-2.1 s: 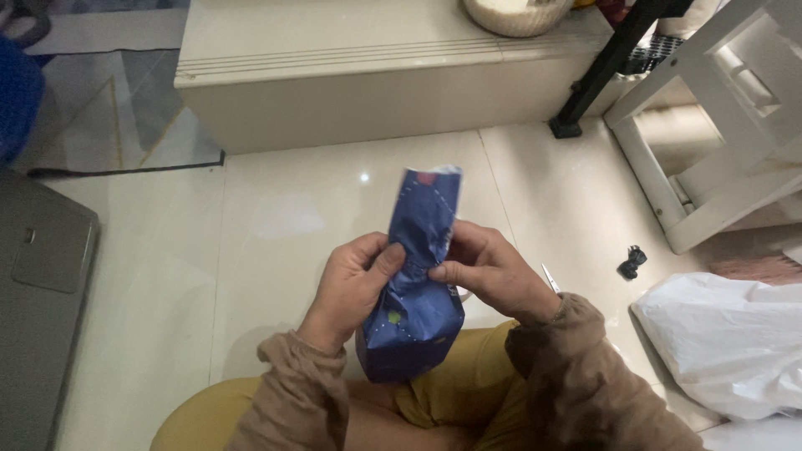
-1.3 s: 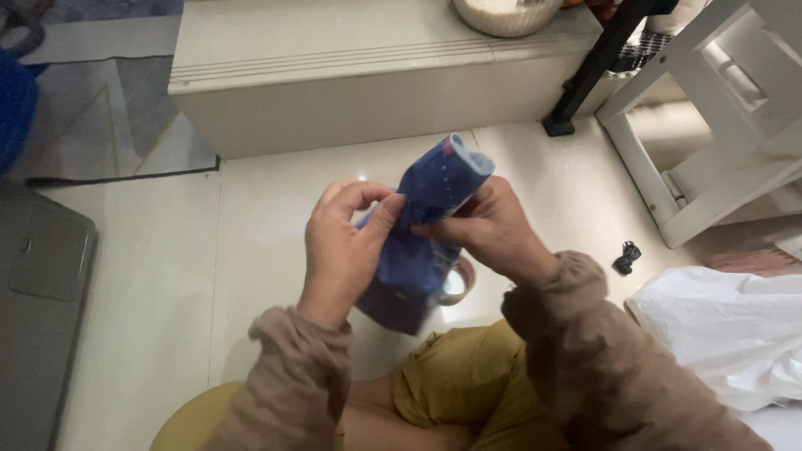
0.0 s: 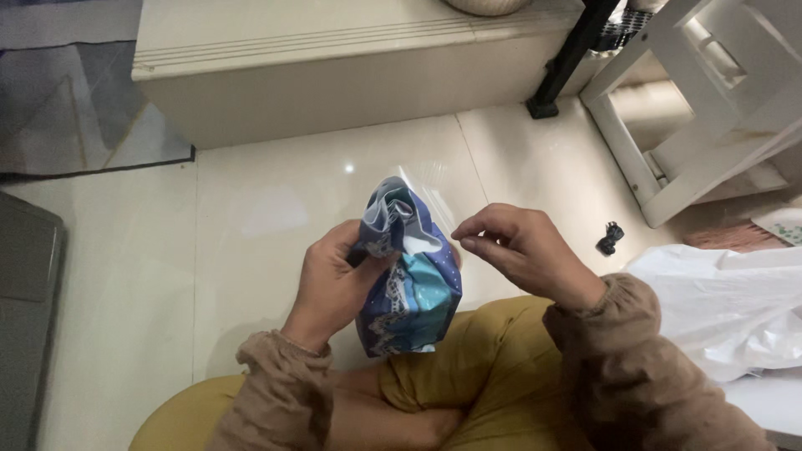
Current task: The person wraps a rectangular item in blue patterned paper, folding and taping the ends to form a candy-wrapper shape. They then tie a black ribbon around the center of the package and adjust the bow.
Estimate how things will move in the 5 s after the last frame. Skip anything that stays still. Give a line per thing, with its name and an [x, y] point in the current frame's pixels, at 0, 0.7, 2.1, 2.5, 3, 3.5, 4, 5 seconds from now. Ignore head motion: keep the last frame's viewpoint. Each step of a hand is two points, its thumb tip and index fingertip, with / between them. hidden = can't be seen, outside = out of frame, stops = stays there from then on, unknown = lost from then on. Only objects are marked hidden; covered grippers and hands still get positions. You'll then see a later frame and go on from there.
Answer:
package wrapped in blue patterned paper: [409, 288] [407, 306] [394, 352] [391, 331] [367, 306] [367, 258] [364, 207] [383, 230]
left hand: [395, 253]/[394, 234] [403, 339]/[401, 236] [411, 342]/[399, 311] [396, 313]/[375, 270] [362, 284]/[367, 269] [363, 217]/[362, 203] [349, 116]/[361, 113] [365, 162]/[358, 173]
right hand: [472, 246]/[462, 240] [422, 294]/[407, 277] [429, 337]/[401, 291] [410, 367]/[369, 270] [551, 287]/[544, 274] [568, 305]/[566, 304] [556, 231]/[554, 224] [434, 174]/[453, 119]

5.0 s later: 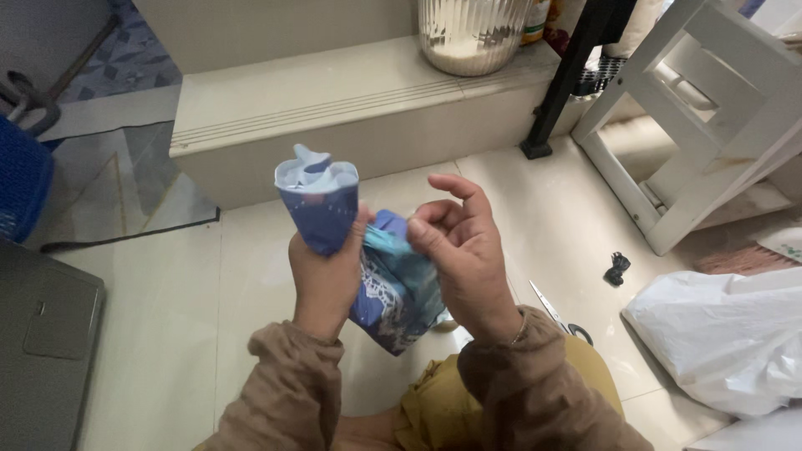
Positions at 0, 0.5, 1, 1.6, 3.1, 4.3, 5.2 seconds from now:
package wrapped in blue patterned paper: [382, 276] [368, 264] [363, 325] [365, 312] [367, 308] [366, 313] [372, 295]
left hand: [363, 217]/[359, 226] [386, 254]/[367, 237] [349, 306]/[371, 296] [377, 273]/[371, 267] [317, 261]/[342, 278] [319, 291]/[342, 276] [369, 271]/[361, 254]
right hand: [417, 226]/[434, 176] [333, 241]/[361, 205] [372, 331]/[353, 240] [320, 279]/[337, 251] [363, 312]/[398, 265] [354, 301]/[385, 253] [383, 283]/[385, 268]

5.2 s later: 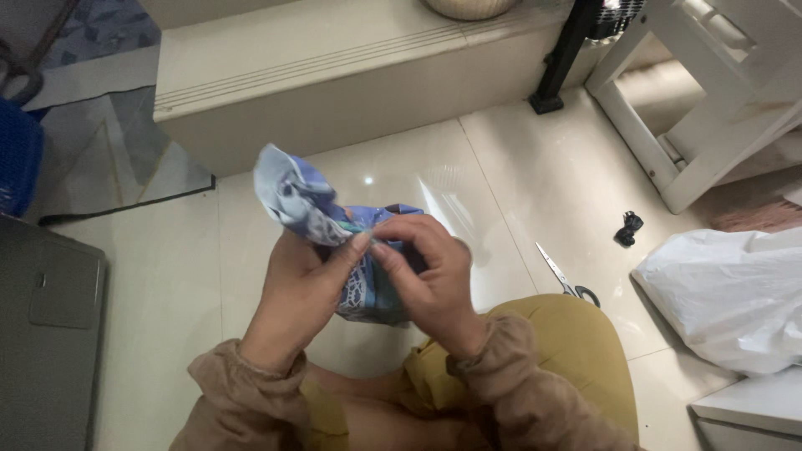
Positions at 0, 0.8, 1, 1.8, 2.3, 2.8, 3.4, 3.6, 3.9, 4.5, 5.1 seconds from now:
package wrapped in blue patterned paper: [361, 263] [356, 226] [326, 259] [350, 236] [350, 169] [348, 161] stops
black ribbon: [628, 228] [628, 228] [628, 228] [628, 228] [628, 228] [541, 208] [414, 180] [348, 206] [351, 205] [348, 229] [355, 227]
left hand: [362, 237]/[354, 220] [361, 215]/[329, 199] [307, 212]/[284, 205] [295, 223]/[297, 223] [317, 214]/[312, 228] [315, 219]/[316, 224] [358, 224]/[360, 211] [351, 217]/[352, 210] [351, 225]/[346, 213] [344, 226]/[345, 229] [344, 229]/[349, 229]
right hand: [379, 250]/[380, 233] [345, 269]/[344, 228] [366, 292]/[354, 255] [448, 258]/[431, 207] [420, 198]/[420, 204] [534, 172]/[550, 168] [431, 195]/[434, 177] [365, 205]/[357, 203] [361, 224]/[357, 212] [352, 225]/[351, 214] [366, 220]/[366, 210]

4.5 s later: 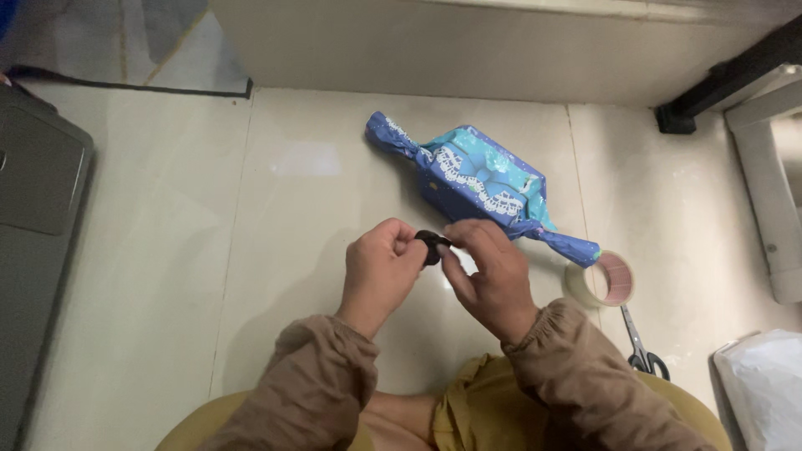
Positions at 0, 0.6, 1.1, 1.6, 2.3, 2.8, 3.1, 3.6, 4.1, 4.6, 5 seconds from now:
black ribbon: [430, 247] [435, 241] [388, 206] [423, 230] [419, 216] [424, 234] [403, 202] [405, 234] [417, 235] [416, 240] [406, 243]
left hand: [424, 240]/[421, 242] [417, 239]/[420, 238] [366, 202]/[380, 205] [405, 217]/[410, 219] [403, 229]/[398, 213] [407, 251]/[402, 230] [249, 207]/[247, 209] [387, 281]/[370, 228] [352, 255]/[317, 232] [322, 252]/[286, 249] [327, 254]/[290, 238]
right hand: [443, 249]/[448, 236] [457, 242]/[463, 229] [474, 218]/[458, 218] [474, 212]/[476, 201] [491, 216]/[482, 204] [546, 213]/[535, 197] [621, 219]/[609, 212] [495, 249]/[488, 228] [474, 278]/[471, 237] [523, 269]/[515, 246] [533, 223]/[550, 172]

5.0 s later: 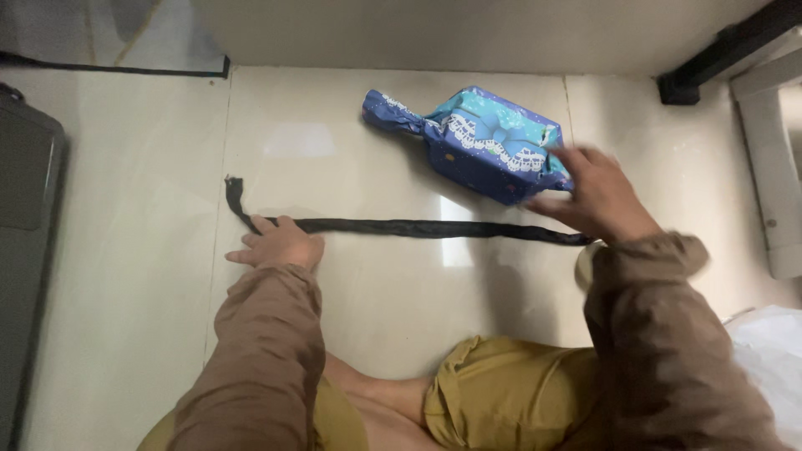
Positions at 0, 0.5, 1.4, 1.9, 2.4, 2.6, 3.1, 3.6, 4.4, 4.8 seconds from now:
package wrapped in blue patterned paper: [491, 144] [459, 138] [424, 219] [430, 222] [430, 205] stops
black ribbon: [401, 228] [388, 222] [367, 226] [367, 226] [368, 218] [372, 220] [374, 222] [373, 219] [372, 213] [378, 202]
left hand: [320, 240]/[282, 224] [371, 216]/[357, 198] [419, 237]/[392, 189] [418, 249]/[385, 203] [346, 199]/[341, 203] [336, 210]/[329, 205] [339, 221]/[332, 218] [316, 214]/[320, 208] [264, 204]/[249, 202] [285, 169]/[276, 163]
right hand: [532, 207]/[551, 153] [492, 175]/[494, 99] [455, 252]/[471, 201] [450, 260]/[466, 213] [514, 214]/[516, 208] [514, 218]/[518, 215] [514, 234]/[513, 227] [546, 215]/[544, 209] [582, 202]/[584, 210] [615, 177]/[609, 175]

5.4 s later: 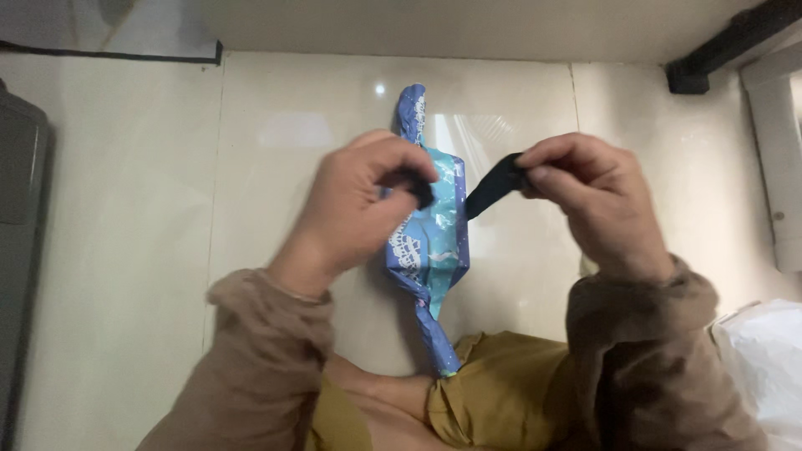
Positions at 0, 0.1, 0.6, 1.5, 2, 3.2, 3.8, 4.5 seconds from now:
black ribbon: [486, 190] [481, 184] [483, 177] [455, 189] [480, 192] [437, 195] [449, 198] [424, 198]
left hand: [408, 192]/[430, 176] [422, 190]/[443, 176] [467, 181]/[469, 163] [426, 147]/[444, 131] [471, 180]/[469, 184] [429, 185]/[433, 196] [439, 189]/[431, 198] [376, 172]/[369, 178]
right hand: [537, 172]/[525, 161] [517, 179]/[504, 163] [475, 191]/[476, 169] [487, 189]/[489, 173] [495, 186]/[501, 173] [443, 229]/[436, 204] [457, 207]/[454, 200] [494, 202]/[503, 211]

